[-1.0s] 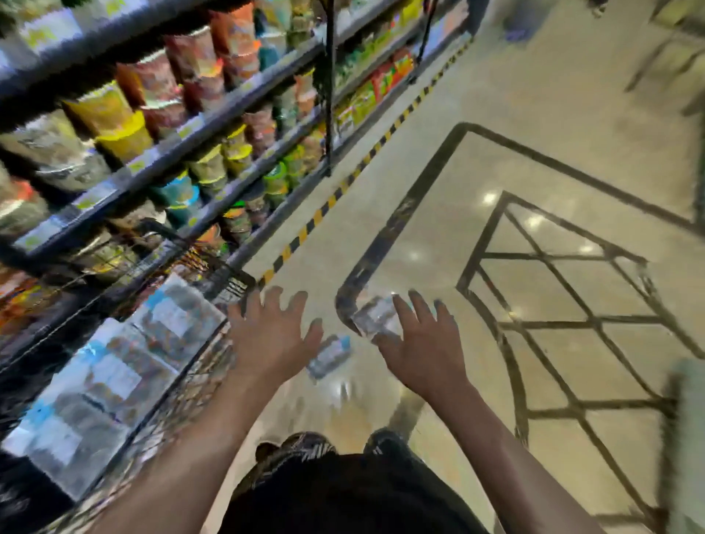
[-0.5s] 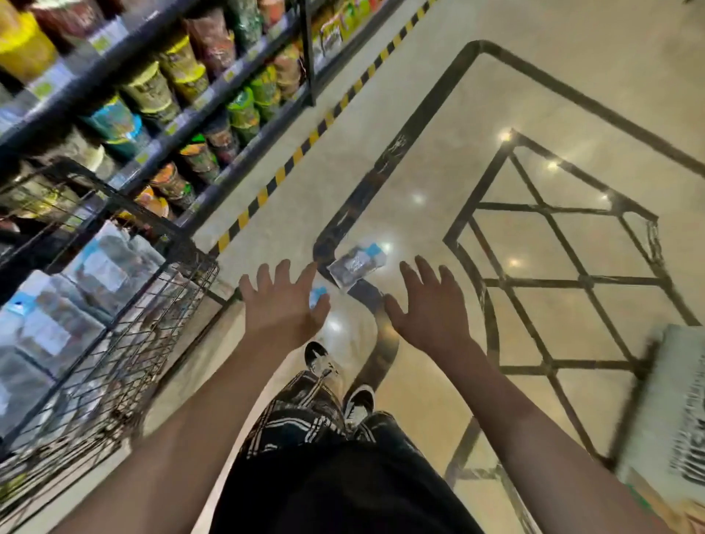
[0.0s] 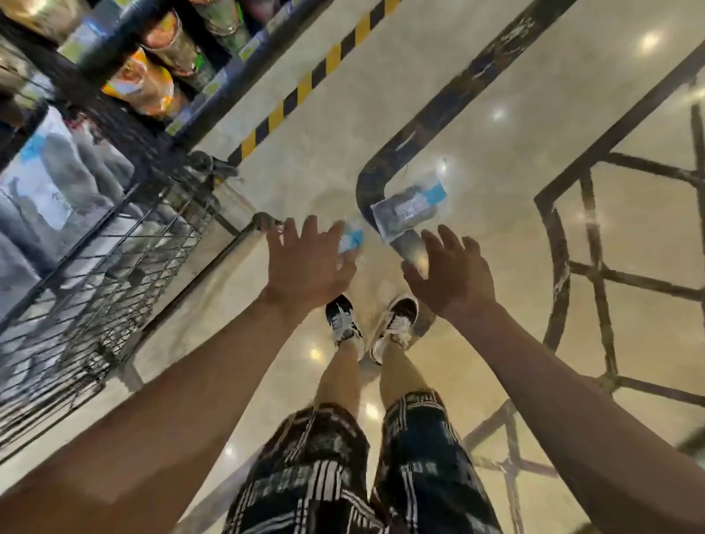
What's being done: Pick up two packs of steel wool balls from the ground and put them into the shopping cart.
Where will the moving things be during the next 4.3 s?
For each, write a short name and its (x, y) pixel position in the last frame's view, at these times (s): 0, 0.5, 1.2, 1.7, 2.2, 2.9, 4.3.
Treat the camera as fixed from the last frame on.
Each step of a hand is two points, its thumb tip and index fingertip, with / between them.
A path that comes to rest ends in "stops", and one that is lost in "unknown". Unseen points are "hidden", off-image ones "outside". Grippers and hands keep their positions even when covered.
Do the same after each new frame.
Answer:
pack of steel wool balls: (339, 244) (339, 244) (345, 250) (343, 251) (307, 216) outside outside
pack of steel wool balls: (409, 208) (409, 208) (408, 228) (403, 246) (434, 210) outside (12, 188)
left hand: (349, 259)/(334, 231) (337, 252)/(332, 229) (346, 257)/(329, 244) (343, 258)/(329, 255) (299, 222)/(284, 222) outside outside
right hand: (404, 262)/(425, 235) (378, 228)/(384, 211) (397, 239)/(418, 237) (396, 258)/(407, 249) (438, 232)/(464, 207) outside outside

